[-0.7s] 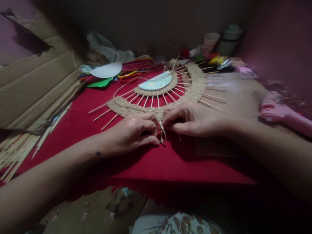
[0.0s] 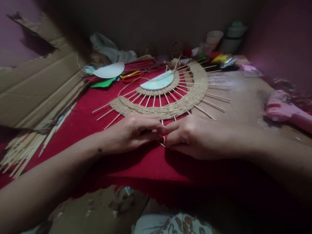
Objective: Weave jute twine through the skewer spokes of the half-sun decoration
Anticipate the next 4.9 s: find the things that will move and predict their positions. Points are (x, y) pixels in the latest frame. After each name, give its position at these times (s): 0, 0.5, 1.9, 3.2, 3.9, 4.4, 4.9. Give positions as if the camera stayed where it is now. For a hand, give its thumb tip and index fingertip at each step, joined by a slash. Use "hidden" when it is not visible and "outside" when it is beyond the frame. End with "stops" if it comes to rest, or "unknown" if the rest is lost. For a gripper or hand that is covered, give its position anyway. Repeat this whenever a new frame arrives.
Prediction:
half-sun decoration with skewer spokes: (163, 95) (163, 95) (160, 96) (164, 88) (157, 91) stops
jute twine strand: (163, 138) (167, 127) (149, 107) (147, 111) (140, 112) (162, 108) (171, 120)
left hand: (161, 136)/(163, 139) (161, 142)/(160, 142) (115, 86)/(118, 85) (111, 95)/(110, 100) (112, 89)/(110, 91) (157, 119)/(158, 115) (158, 120)/(160, 113)
right hand: (173, 144)/(178, 154) (178, 145)/(179, 155) (185, 114)/(186, 118) (176, 114)/(176, 116) (169, 120)/(170, 125) (172, 117)/(171, 123) unknown

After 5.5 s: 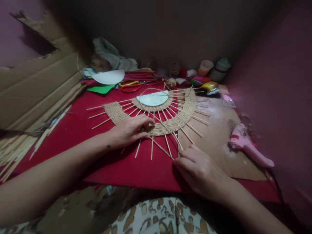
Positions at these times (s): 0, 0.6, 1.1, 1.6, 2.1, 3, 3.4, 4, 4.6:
jute twine strand: (170, 155) (181, 129) (179, 130) (170, 144) (176, 147) (177, 159) (177, 159) (190, 124) (189, 126)
left hand: (151, 135)/(153, 126) (149, 133)/(150, 128) (151, 125)/(151, 120) (154, 134)/(155, 133) (167, 142)/(164, 144) (168, 140)/(170, 143) (169, 141)/(169, 142) (167, 140)/(171, 138) (166, 138)/(176, 124)
right hand: (181, 162)/(176, 169) (186, 130)/(185, 133) (186, 131)/(184, 135) (177, 146)/(174, 151) (185, 150)/(181, 153) (187, 164)/(187, 171) (187, 164)/(189, 175) (196, 126)/(195, 130) (194, 129)/(192, 132)

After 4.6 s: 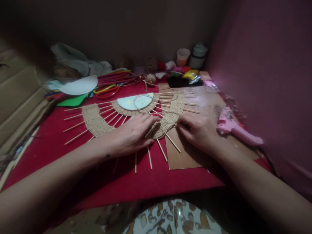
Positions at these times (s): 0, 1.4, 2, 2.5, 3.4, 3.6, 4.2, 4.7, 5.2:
half-sun decoration with skewer spokes: (137, 115) (136, 117) (136, 118) (137, 119) (135, 120) (137, 120) (134, 121) stops
jute twine strand: (175, 122) (177, 124) (185, 148) (180, 117) (177, 120) (177, 121) (176, 125) (189, 129) (189, 129)
left hand: (153, 139)/(160, 123) (163, 137)/(160, 124) (163, 137)/(160, 120) (160, 139)/(158, 123) (167, 137)/(158, 126) (166, 138)/(159, 128) (165, 140)/(163, 126) (166, 139)/(165, 122) (168, 136)/(166, 121)
right hand: (180, 123)/(179, 127) (183, 126)/(182, 130) (195, 151)/(197, 157) (187, 119)/(185, 123) (182, 124)/(181, 127) (182, 127)/(181, 129) (183, 128)/(182, 131) (195, 128)/(195, 130) (196, 128)/(195, 130)

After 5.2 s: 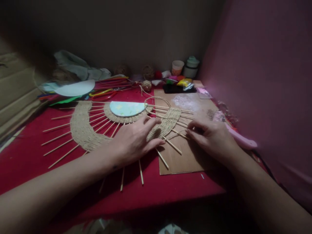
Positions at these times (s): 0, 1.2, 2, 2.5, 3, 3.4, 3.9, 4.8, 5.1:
half-sun decoration with skewer spokes: (126, 124) (125, 123) (124, 125) (124, 130) (128, 140) (130, 137) (130, 131) (133, 124) (134, 124)
jute twine strand: (183, 132) (185, 132) (177, 117) (179, 125) (180, 128) (180, 130) (175, 125) (192, 126) (193, 127)
left hand: (161, 139)/(159, 123) (162, 138)/(161, 125) (162, 144)/(166, 135) (163, 150)/(170, 139) (172, 158)/(176, 144) (174, 159)/(170, 143) (169, 153)/(166, 135) (175, 141)/(180, 135) (174, 140)/(182, 132)
right hand: (189, 130)/(189, 133) (192, 127)/(191, 132) (180, 118)/(179, 122) (183, 128)/(183, 133) unknown

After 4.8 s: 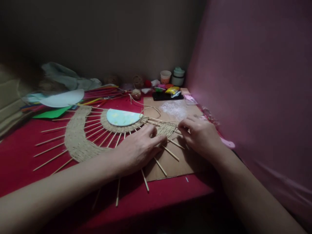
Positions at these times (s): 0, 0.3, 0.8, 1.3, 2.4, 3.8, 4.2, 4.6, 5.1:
half-sun decoration with skewer spokes: (119, 133) (120, 133) (120, 134) (119, 133) (106, 131) stops
jute twine strand: (177, 131) (179, 132) (179, 134) (179, 133) (176, 128) (166, 115) (172, 117) (171, 120) (168, 114)
left hand: (161, 147)/(166, 141) (160, 146)/(168, 138) (160, 146)/(166, 140) (164, 140)/(164, 136) (164, 122)/(164, 123) (164, 118)/(166, 117) (162, 115)/(168, 116) (163, 117)/(166, 119) (167, 121)/(170, 121)
right hand: (181, 127)/(181, 131) (183, 128)/(183, 132) (185, 129)/(184, 134) (185, 131)/(184, 136) (181, 125)/(179, 128) (171, 115)/(168, 117) (174, 119)/(175, 122) (175, 123)/(174, 123) (167, 114)/(167, 117)

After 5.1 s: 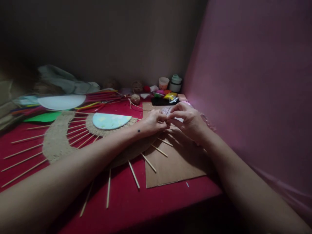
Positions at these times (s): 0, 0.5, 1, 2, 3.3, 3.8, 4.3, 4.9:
half-sun decoration with skewer spokes: (107, 136) (109, 136) (108, 138) (111, 140) (110, 136) (109, 139) (108, 141) (108, 142)
jute twine strand: (168, 119) (165, 120) (161, 131) (171, 150) hidden (140, 153) (133, 159) (150, 172)
small jute twine ball: (135, 99) (135, 99) (135, 99) (135, 99) (135, 99) (135, 99) (135, 99) (136, 106)
left hand: (167, 126)/(170, 126) (164, 126)/(161, 130) (159, 137)/(158, 140) (177, 164)/(176, 166) unknown
right hand: (168, 119)/(167, 123) (179, 113)/(174, 114) (166, 130)/(162, 132) (170, 140)/(169, 143) (169, 133)/(165, 134) (159, 146)/(154, 150) (155, 150)/(155, 155) (156, 151)/(155, 157)

